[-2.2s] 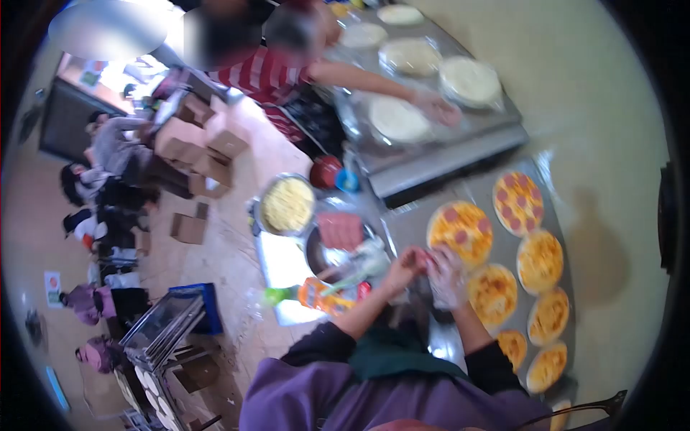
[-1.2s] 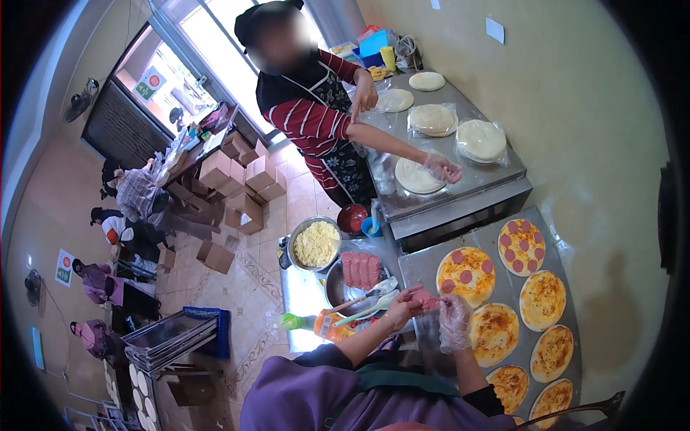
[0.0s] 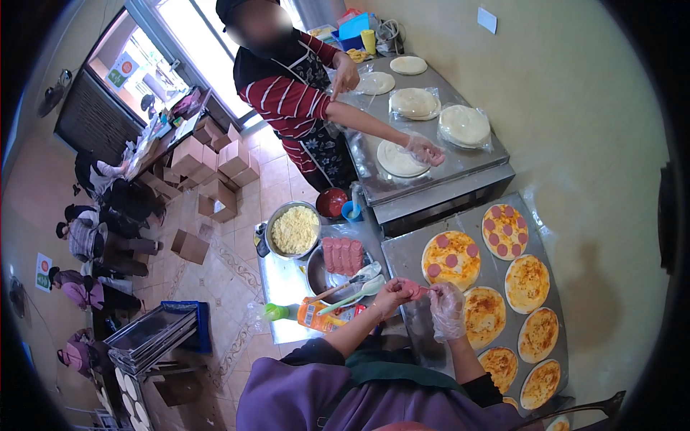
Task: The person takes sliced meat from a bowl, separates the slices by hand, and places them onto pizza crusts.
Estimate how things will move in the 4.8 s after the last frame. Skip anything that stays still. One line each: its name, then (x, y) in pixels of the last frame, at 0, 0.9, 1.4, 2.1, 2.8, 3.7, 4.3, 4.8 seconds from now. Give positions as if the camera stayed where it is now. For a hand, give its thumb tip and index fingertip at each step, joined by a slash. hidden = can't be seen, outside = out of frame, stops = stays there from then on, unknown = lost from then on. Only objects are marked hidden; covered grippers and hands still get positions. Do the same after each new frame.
round pink meat slice: hidden hidden hidden hidden hidden (438, 289) (466, 279) (462, 280)
right hand: (434, 292)/(435, 290) (434, 291)/(435, 289) (435, 287)/(437, 285) (434, 290)/(435, 289) (430, 295)/(432, 293) (441, 288)/(442, 287) (469, 281)/(469, 278) (469, 280)/(470, 273)

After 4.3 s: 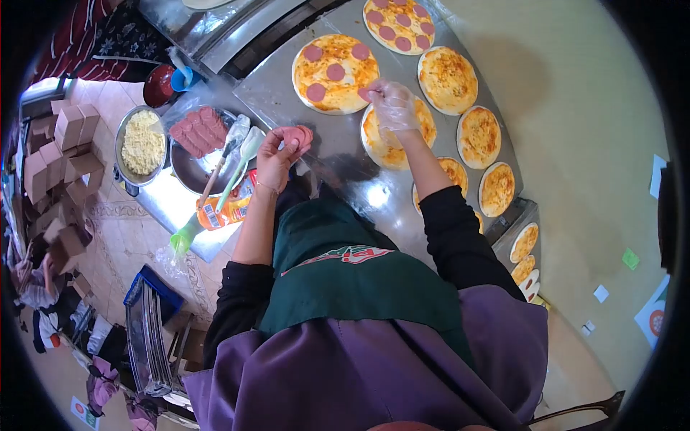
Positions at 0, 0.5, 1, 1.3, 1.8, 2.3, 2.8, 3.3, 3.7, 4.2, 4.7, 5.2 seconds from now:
stack of pink meat slices: (299, 138) (303, 131) (304, 124) (309, 115) (302, 114) (286, 115) (281, 112) (285, 109) (300, 107) (296, 107) (295, 108) (303, 99)
round pink meat slice: hidden hidden hidden hidden hidden hidden hidden hidden hidden (333, 64) (337, 40) (338, 41)
left hand: (296, 140)/(292, 130) (302, 132)/(298, 121) (303, 126)/(301, 117) (308, 123)/(304, 108) (299, 114)/(302, 104) (283, 118)/(280, 103) (281, 114)/(277, 106) (291, 116)/(285, 104) (287, 103)/(297, 95) (289, 101)/(293, 95) (291, 108)/(294, 97) (308, 109)/(300, 93)
right hand: (373, 93)/(371, 90) (372, 91)/(369, 82) (350, 88)/(339, 75) (340, 91)/(334, 77) (315, 110)/(312, 101) (304, 69)/(305, 64) (298, 93)/(294, 83) (300, 107)/(296, 102) (312, 105)/(310, 99) (331, 67)/(329, 61) (346, 35)/(349, 29) (318, 100)/(318, 88)

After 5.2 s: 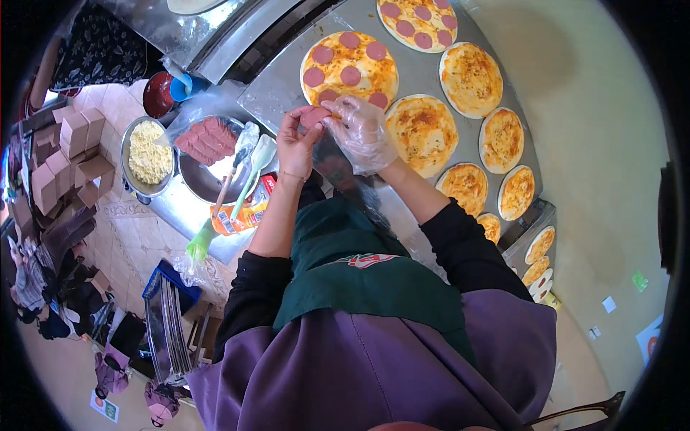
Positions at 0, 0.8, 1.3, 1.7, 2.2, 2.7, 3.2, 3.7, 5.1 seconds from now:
stack of pink meat slices: (314, 116) (327, 128) (329, 134) (339, 134) (334, 128) (337, 126) (313, 135) (338, 134) (396, 147)
round pink meat slice: hidden hidden hidden hidden (382, 83) (378, 101) stops
left hand: (320, 125)/(310, 107) (334, 138)/(325, 127) (328, 140)/(326, 128) (324, 131)/(333, 124) (332, 132)/(327, 112) (338, 129)/(334, 115) (319, 138)/(307, 125) (341, 140)/(337, 127) (403, 148)/(405, 139)
right hand: (331, 118)/(330, 105) (346, 134)/(345, 126) (349, 146)/(351, 141) (358, 146)/(356, 144) (391, 81)/(392, 76) (365, 103)/(372, 92) (359, 114)/(360, 109) (370, 135)/(372, 123) (432, 155)/(435, 144)

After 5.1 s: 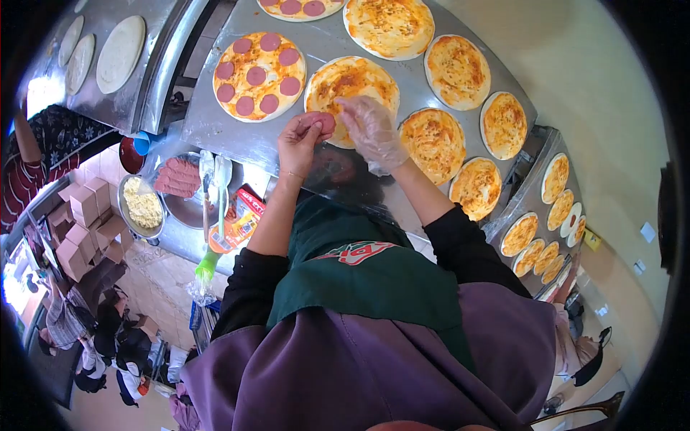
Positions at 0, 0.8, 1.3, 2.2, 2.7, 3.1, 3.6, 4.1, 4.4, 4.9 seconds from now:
stack of pink meat slices: (318, 123) (333, 125) (336, 124) (329, 125) (341, 136) stops
left hand: (317, 122)/(317, 112) (331, 126)/(331, 120) (334, 124)/(334, 119) (327, 123)/(326, 115) (338, 135)/(337, 124) (332, 138)/(337, 126) (324, 198)/(325, 188) (172, 224)/(160, 221) (150, 185)/(133, 175) (153, 176)/(152, 170)
right hand: (344, 116)/(343, 103) (347, 124)/(347, 117) (353, 127)/(349, 117) (375, 75)/(374, 72) (390, 78)/(396, 72) (398, 98)/(401, 92) (344, 106)/(343, 96) (251, 205)/(243, 200) (239, 243)/(243, 229) (232, 211)/(249, 198)

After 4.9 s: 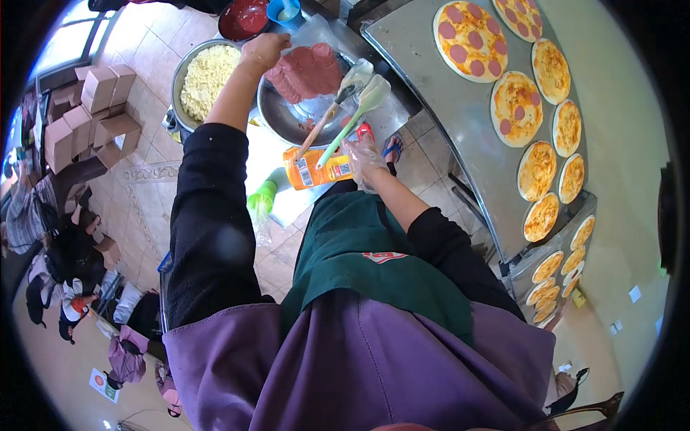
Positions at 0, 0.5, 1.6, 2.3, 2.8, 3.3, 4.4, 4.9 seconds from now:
plastic pack of sliced meat: (305, 71) (301, 81) (206, 178) (223, 150) stops
handful of pink meat slices: hidden hidden (301, 82) (301, 82) (301, 82) (312, 91) (298, 103) (377, 133)
left hand: (290, 45)/(287, 41) (282, 68)/(280, 66) (185, 196)/(185, 192) (248, 151)/(252, 147) (291, 96)/(291, 69) (311, 97)/(309, 76) (296, 106)/(299, 97) (383, 140)/(392, 129)
right hand: (340, 142)/(357, 139) (338, 146)/(354, 139) (383, 161)/(393, 151) (385, 174)/(393, 160) (390, 180)/(397, 171) (391, 183)/(397, 175) (377, 168)/(379, 156) (407, 131)/(405, 126)

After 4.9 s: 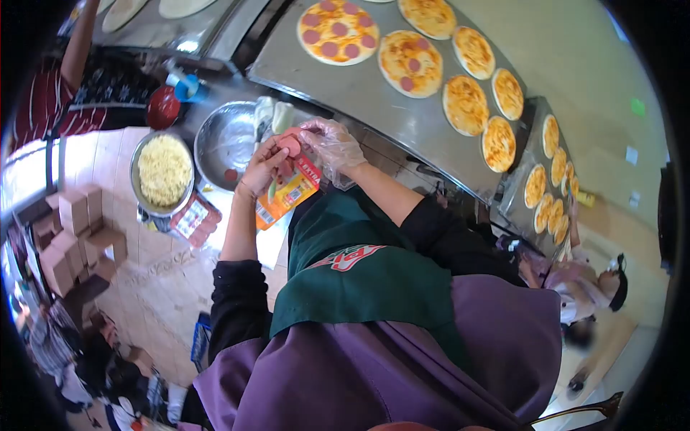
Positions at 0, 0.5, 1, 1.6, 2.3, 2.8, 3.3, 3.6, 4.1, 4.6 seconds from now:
handful of pink meat slices: (287, 149) (369, 104) (380, 88) (406, 80) (412, 74) (406, 80) (410, 80) (410, 77) (392, 71) (395, 66)
round pink meat slice: hidden (404, 87) (395, 51) stops
round pink meat slice: hidden hidden hidden hidden hidden (443, 73) (453, 63) (453, 63) hidden hidden
round pink meat slice: hidden hidden hidden hidden hidden hidden hidden hidden (423, 41) (417, 27)
left hand: (288, 151)/(294, 139) (374, 97)/(377, 92) (382, 75)/(385, 72) (405, 65)/(410, 64) (407, 64)/(415, 67) (409, 64)/(411, 67) (413, 64)/(419, 65) (412, 62)/(419, 64) (392, 56)/(398, 58) (396, 50)/(400, 51)
right hand: (303, 134)/(302, 131) (417, 86)/(414, 83) (404, 46)/(403, 44) (425, 71)/(421, 62) (438, 77)/(440, 73) (447, 75)/(447, 76) (440, 64)/(438, 59) (430, 69)/(428, 62) (422, 44)/(421, 43) (417, 36)/(415, 32)

